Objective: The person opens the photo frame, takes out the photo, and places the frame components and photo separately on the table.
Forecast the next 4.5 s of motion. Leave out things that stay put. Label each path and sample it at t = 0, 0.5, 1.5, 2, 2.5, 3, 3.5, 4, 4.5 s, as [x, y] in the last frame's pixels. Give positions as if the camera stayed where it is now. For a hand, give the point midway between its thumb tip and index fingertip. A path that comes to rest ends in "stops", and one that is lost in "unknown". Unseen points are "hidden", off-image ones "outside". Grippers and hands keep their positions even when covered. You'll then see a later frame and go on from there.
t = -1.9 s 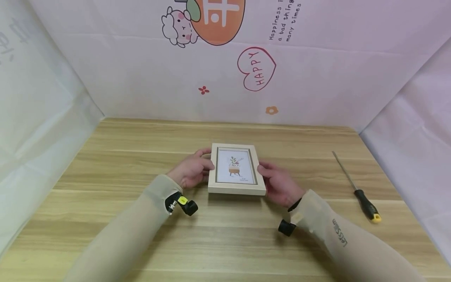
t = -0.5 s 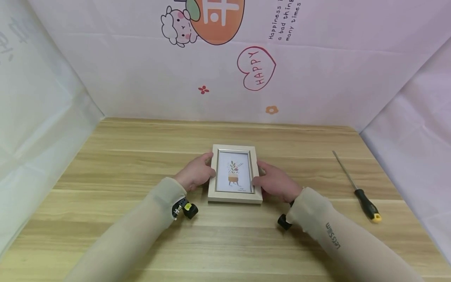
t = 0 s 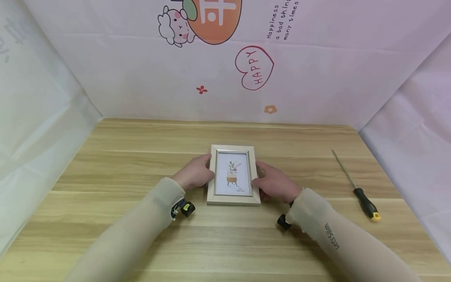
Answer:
light wooden picture frame: [233, 175] [233, 174] [233, 174] [233, 174] [233, 175] [233, 174] [233, 173] [235, 171] [219, 164]
left hand: [215, 164] [220, 191] [235, 199] [235, 199] [234, 199] [234, 197] [234, 198] [233, 198] [219, 191]
right hand: [257, 172] [256, 193] [256, 196] [266, 184] [279, 177] [281, 177] [280, 178] [280, 178] [285, 176]

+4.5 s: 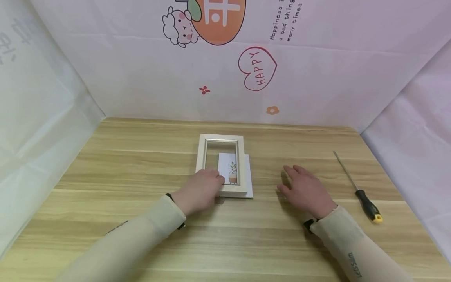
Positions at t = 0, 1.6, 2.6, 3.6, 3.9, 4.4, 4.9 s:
light wooden picture frame: [221, 164] [113, 136] [109, 137] stops
left hand: [221, 191] [108, 153] [94, 153] [210, 168] [219, 173] [222, 180] [220, 184]
right hand: [287, 176] [293, 178] [293, 178] [268, 176] [260, 178] [253, 184] [248, 187]

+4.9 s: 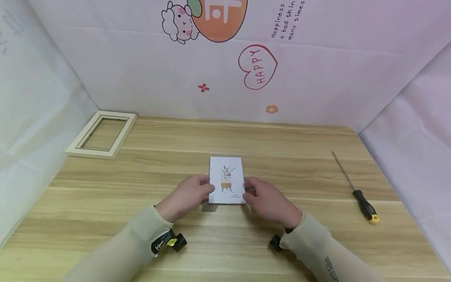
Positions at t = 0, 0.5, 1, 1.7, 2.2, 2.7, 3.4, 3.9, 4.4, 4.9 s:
clear plastic sheet: [227, 180] [227, 180] [228, 179] [227, 178] [225, 170] [226, 171] [239, 167] [279, 153] [301, 146] [308, 144]
left hand: [218, 183] [218, 184] [217, 180] [218, 178] [218, 180] [218, 180] [214, 181] [196, 167] [188, 165] [186, 168]
right hand: [247, 187] [248, 186] [247, 187] [248, 185] [249, 182] [251, 190] [266, 180] [306, 165] [322, 160] [325, 154]

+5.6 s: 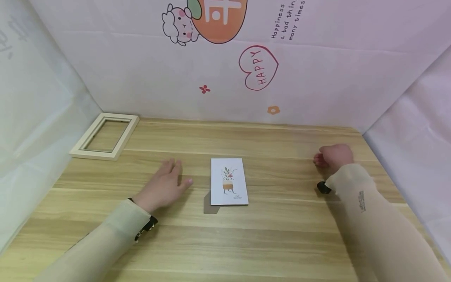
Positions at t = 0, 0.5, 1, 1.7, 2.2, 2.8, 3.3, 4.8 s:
left hand: [190, 170] [206, 171] [215, 178] [215, 185] [216, 185] [216, 185] [217, 189] [205, 176]
right hand: [325, 151] [280, 165] [257, 184] [250, 192] [251, 192] [250, 192] [251, 192] [261, 192]

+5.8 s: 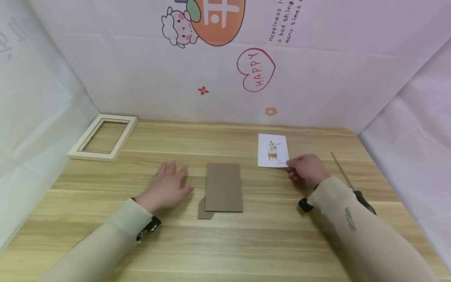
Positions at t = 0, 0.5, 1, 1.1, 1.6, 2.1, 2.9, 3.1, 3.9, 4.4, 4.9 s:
potted plant photo: [273, 150] [275, 141] stops
brown backing board with stand: [223, 188] [223, 188] [223, 188] [223, 188] [223, 188] [223, 188] [224, 188] [224, 187] [207, 167] stops
right hand: [293, 165] [295, 154] [296, 151] [296, 151] [296, 154] [287, 158] [271, 186] [272, 192] [279, 193] stops

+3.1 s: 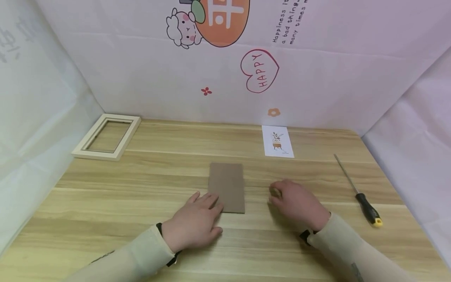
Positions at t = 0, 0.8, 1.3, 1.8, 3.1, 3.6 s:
light wooden picture frame: [108, 136] [108, 136] [108, 136] [108, 136] [130, 144] [143, 144]
brown backing board with stand: [226, 188] [209, 167] stops
left hand: [226, 216] [211, 191] [202, 174] [138, 157] [160, 173] [164, 164]

